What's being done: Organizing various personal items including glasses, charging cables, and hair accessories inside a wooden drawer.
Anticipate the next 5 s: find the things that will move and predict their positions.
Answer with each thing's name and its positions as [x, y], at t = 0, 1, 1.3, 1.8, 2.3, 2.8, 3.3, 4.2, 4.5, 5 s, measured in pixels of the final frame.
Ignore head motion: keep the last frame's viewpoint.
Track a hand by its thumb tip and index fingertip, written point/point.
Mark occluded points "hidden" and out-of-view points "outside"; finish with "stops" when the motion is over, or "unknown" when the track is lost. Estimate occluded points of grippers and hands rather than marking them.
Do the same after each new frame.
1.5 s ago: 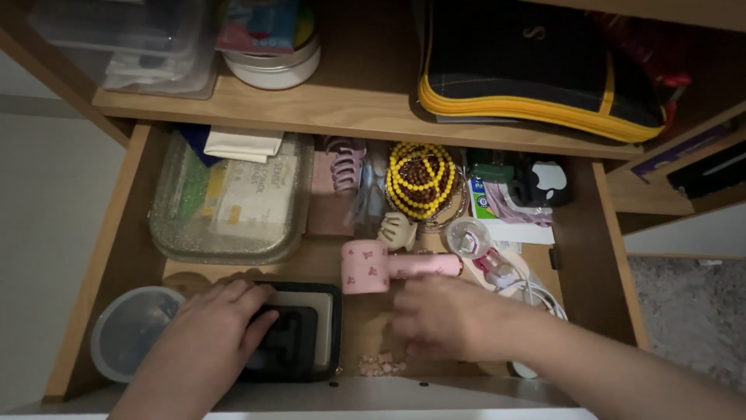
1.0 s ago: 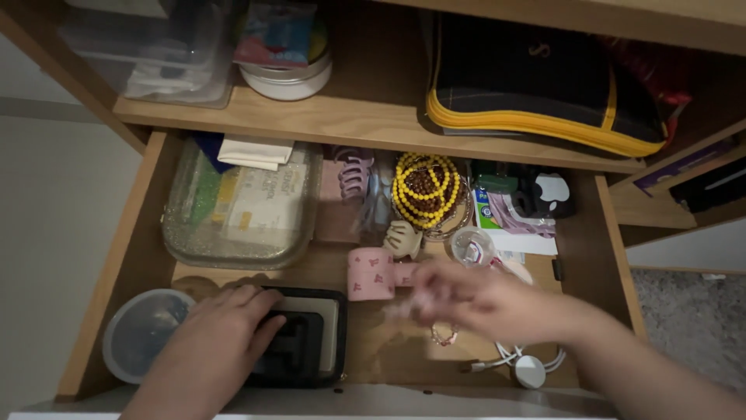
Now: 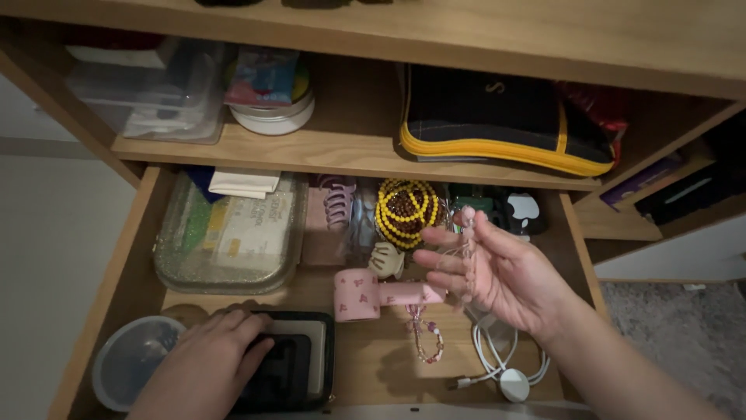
pink bead bracelet: [469, 251] [408, 307] [395, 302] [392, 326] [388, 349] [397, 313] [277, 234] [235, 238] [234, 234] [222, 231]
left hand: [272, 343]/[271, 331] [391, 329]/[393, 322] [393, 334]/[399, 323] [392, 354]/[394, 341] [388, 343]/[372, 318] [376, 349]/[389, 329] [269, 228]/[256, 249] [220, 233]/[242, 224] [214, 221]/[231, 201] [350, 244]/[361, 207]
right hand: [475, 215]/[427, 234] [431, 271]/[416, 271] [423, 292]/[413, 276] [399, 354]/[392, 372] [403, 350]/[409, 363] [406, 324]/[392, 312] [423, 325]/[395, 302] [430, 317]/[416, 304] [440, 298]/[430, 293] [461, 284]/[453, 259]

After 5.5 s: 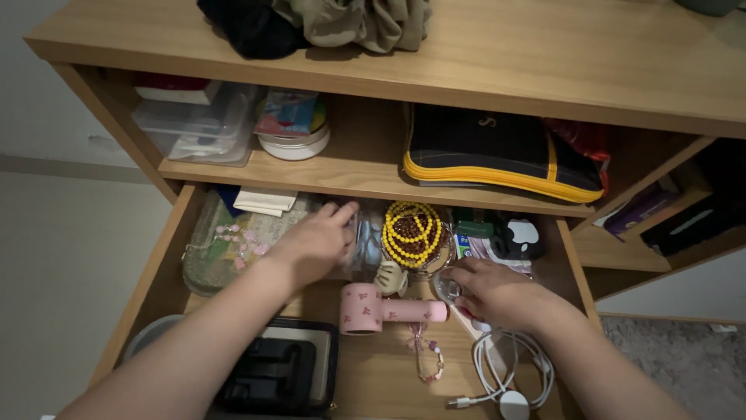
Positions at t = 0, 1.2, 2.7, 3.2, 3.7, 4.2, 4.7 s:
cream hair claw clip: [390, 278] [390, 278] [390, 278] [400, 263] [386, 372] [362, 384] [362, 384]
left hand: [344, 258]/[338, 250] [362, 268]/[375, 252] [365, 268]/[374, 253] [366, 267]/[377, 251] [354, 267]/[379, 249] [355, 278]/[381, 268] [364, 337]/[381, 332]
right hand: [459, 304]/[451, 285] [416, 253]/[407, 225] [418, 279]/[401, 249] [417, 263]/[410, 261] [406, 386]/[404, 378] [443, 305]/[431, 327] [468, 282]/[457, 273]

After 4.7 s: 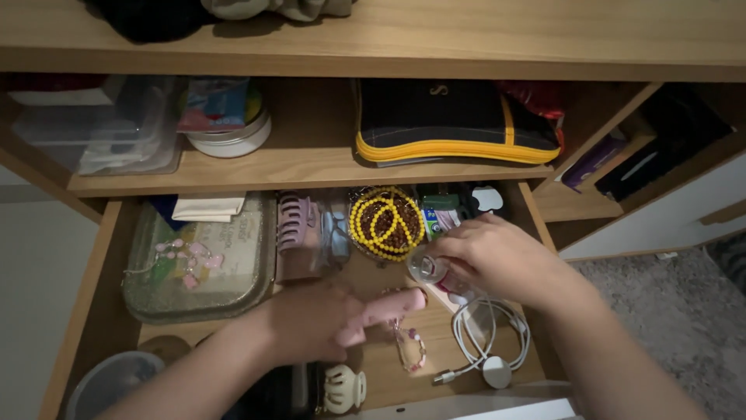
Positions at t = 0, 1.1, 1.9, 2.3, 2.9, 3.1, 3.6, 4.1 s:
cream hair claw clip: [344, 388] [344, 388] [424, 294] [514, 303] [511, 345] stops
pink handheld fan with bead strap: [371, 313] [350, 337] [371, 319] [353, 347] [341, 333] [334, 312] stops
olive and black scrunchies: [221, 12] [221, 12] [221, 12] [221, 12] [221, 12] [221, 12] outside [385, 76]
left hand: [342, 341]/[359, 331] [345, 382]/[361, 325] [325, 340]/[373, 310] [334, 313]/[357, 324] [343, 313]/[336, 315] [304, 233]/[349, 243] outside [298, 138]/[336, 46]
right hand: [441, 266]/[429, 257] [399, 364]/[364, 359] [444, 320]/[419, 302] [534, 296]/[497, 310] [496, 304]/[481, 320] [485, 294]/[472, 306] [492, 288]/[486, 289] [507, 276]/[487, 273]

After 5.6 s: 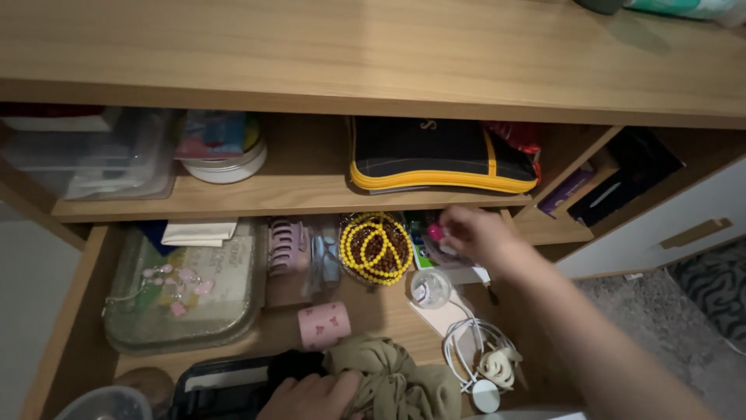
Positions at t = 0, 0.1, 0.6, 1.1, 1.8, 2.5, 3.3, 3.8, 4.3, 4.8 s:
small pink bottle: [439, 236] [426, 240] stops
small clear plastic cup: [430, 288] [430, 288] [430, 288] [430, 288] [440, 284] [482, 292] [493, 293] stops
left hand: [361, 418]/[348, 395] [362, 418]/[346, 397] [356, 418]/[342, 396] [351, 418]/[340, 394] outside/[340, 391] outside/[336, 377] outside/[342, 390] [352, 416]/[338, 399] outside/[342, 397] outside/[340, 399]
right hand: [443, 245]/[440, 235] [434, 244]/[427, 231] [438, 234]/[428, 227] [442, 252]/[442, 247] [449, 311]/[421, 301] [491, 320]/[459, 277] [480, 334]/[473, 347] [424, 301]/[407, 293] [423, 301]/[409, 294] [427, 300]/[420, 300]

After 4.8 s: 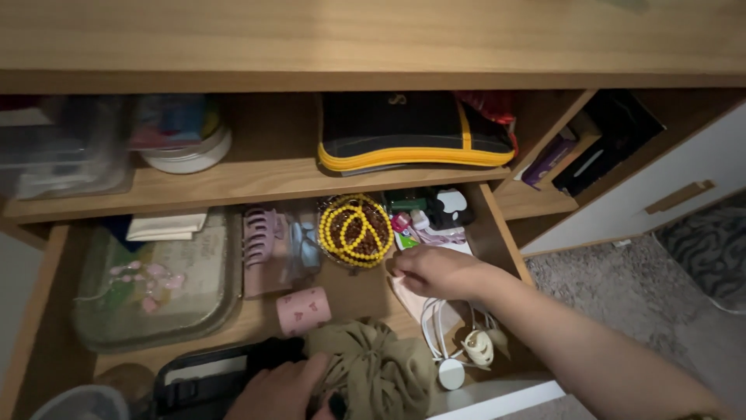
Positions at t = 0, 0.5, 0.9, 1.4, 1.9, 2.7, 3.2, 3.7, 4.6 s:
white coiled charging cable: [450, 336] [450, 336] [450, 336] [450, 336] [450, 336] [455, 321] [459, 330] [458, 335] [312, 256]
small clear plastic cup: [470, 269] [470, 269] [470, 269] [470, 269] [458, 278] hidden hidden hidden hidden
flat pale pink packet: [424, 303] [439, 314] [446, 317] [467, 321] stops
left hand: [328, 410]/[321, 383] [320, 414]/[324, 372] [323, 415]/[321, 377] [338, 310]/[347, 294] [418, 317]/[427, 287] [426, 303]/[435, 281] [467, 318]/[464, 310] [463, 319]/[464, 313] [268, 231]/[272, 214]
right hand: [405, 281]/[398, 281] [425, 299]/[400, 290] [438, 287]/[435, 297] [454, 258]/[434, 250] [477, 310]/[436, 262] [444, 289]/[437, 279] [452, 280]/[449, 279] [447, 285]/[450, 279] [441, 262]/[435, 255]

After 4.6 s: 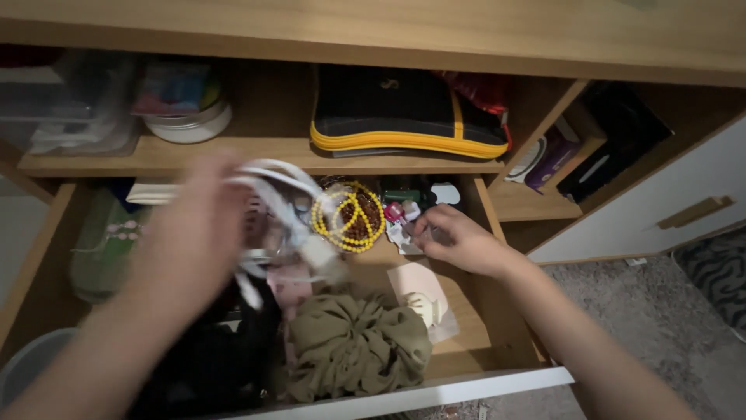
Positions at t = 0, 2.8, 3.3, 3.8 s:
white coiled charging cable: [286, 222] hidden hidden [125, 304]
right hand: [420, 245]/[415, 239] [471, 307]/[477, 306] [460, 312]/[457, 308] [420, 251]/[415, 235]

